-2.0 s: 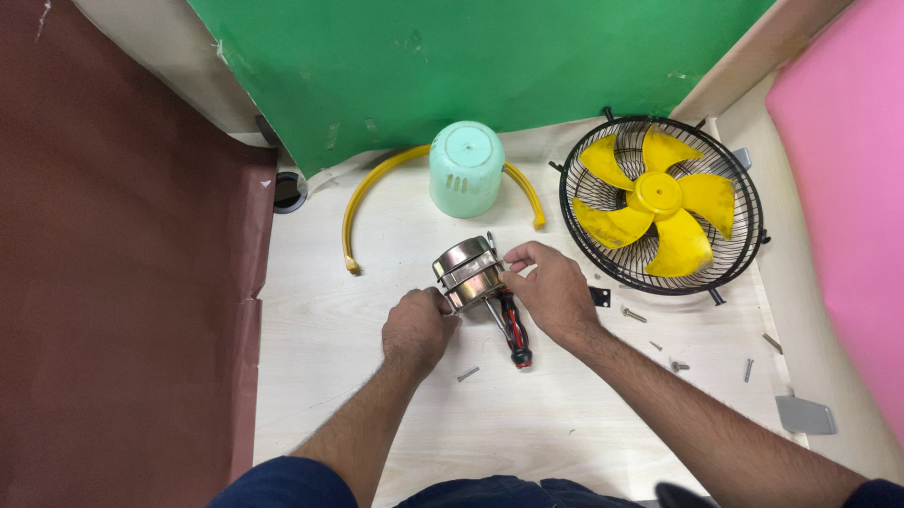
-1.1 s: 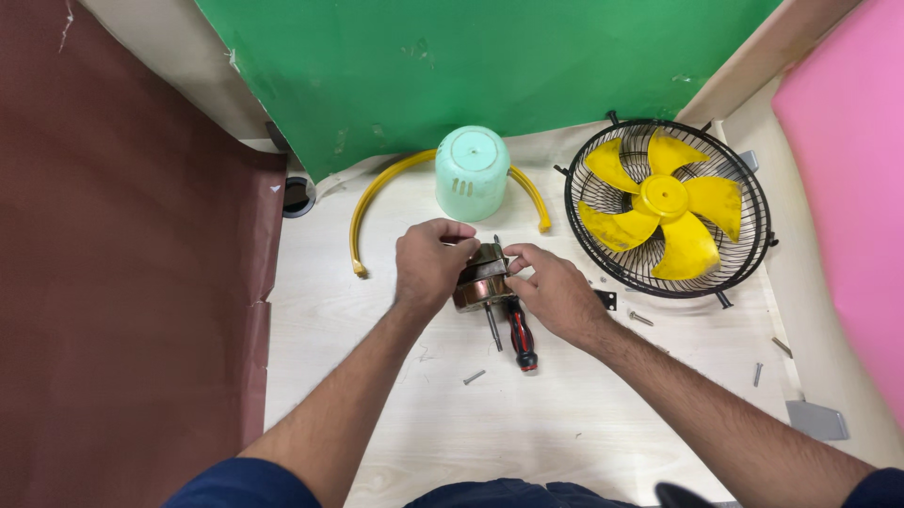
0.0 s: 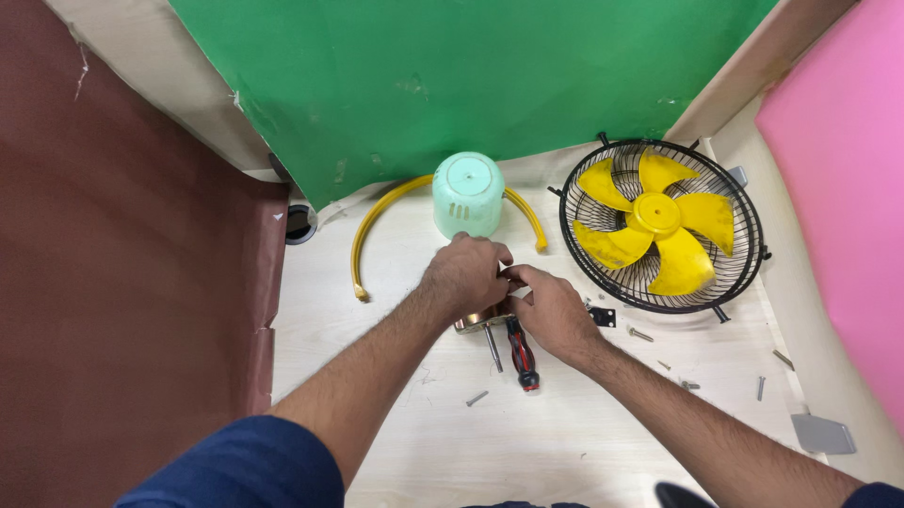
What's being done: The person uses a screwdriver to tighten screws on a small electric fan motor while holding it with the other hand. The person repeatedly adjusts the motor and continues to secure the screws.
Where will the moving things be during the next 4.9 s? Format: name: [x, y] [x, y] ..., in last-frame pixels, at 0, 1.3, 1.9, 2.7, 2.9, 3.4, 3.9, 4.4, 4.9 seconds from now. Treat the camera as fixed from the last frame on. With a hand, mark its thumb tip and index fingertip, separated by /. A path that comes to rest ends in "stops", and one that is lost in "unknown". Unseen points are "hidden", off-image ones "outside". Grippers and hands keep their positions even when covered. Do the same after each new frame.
metal fan motor: [480, 310] [487, 300] [476, 290] stops
red and black screwdriver: [518, 346] [512, 339] [571, 347] [536, 311] [536, 306] [537, 297] [539, 304] [538, 309] [543, 319]
left hand: [505, 287]/[500, 269] [495, 307]/[491, 289] [491, 300]/[487, 287] [484, 281]/[472, 264] [486, 284]/[472, 266] [484, 280]/[472, 265] [485, 286]/[479, 267] [486, 289]/[471, 261] [486, 293]/[472, 265]
right hand: [512, 301]/[510, 282] [513, 361]/[521, 330] [588, 354]/[573, 367] [537, 330]/[550, 324] [544, 327]/[559, 319] [539, 315]/[559, 319] [540, 317]/[556, 324] [542, 318]/[556, 328] [546, 308]/[556, 339]

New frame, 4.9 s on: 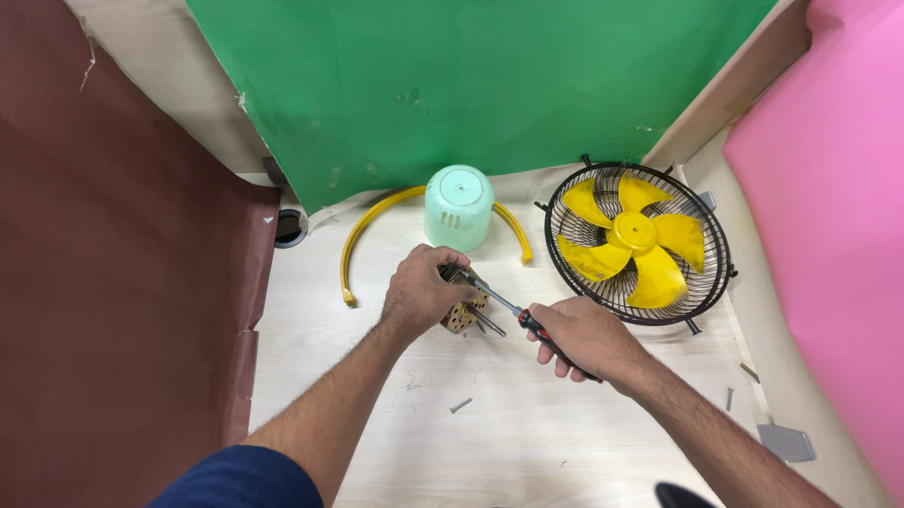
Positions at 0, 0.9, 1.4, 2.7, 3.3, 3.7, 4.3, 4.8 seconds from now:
right hand: [532, 313]/[540, 343] [520, 326]/[537, 328] [517, 332]/[535, 328] [512, 321]/[521, 336] [512, 318]/[521, 337] [506, 331]/[522, 327] [513, 323]/[520, 336] [518, 320]/[516, 344]

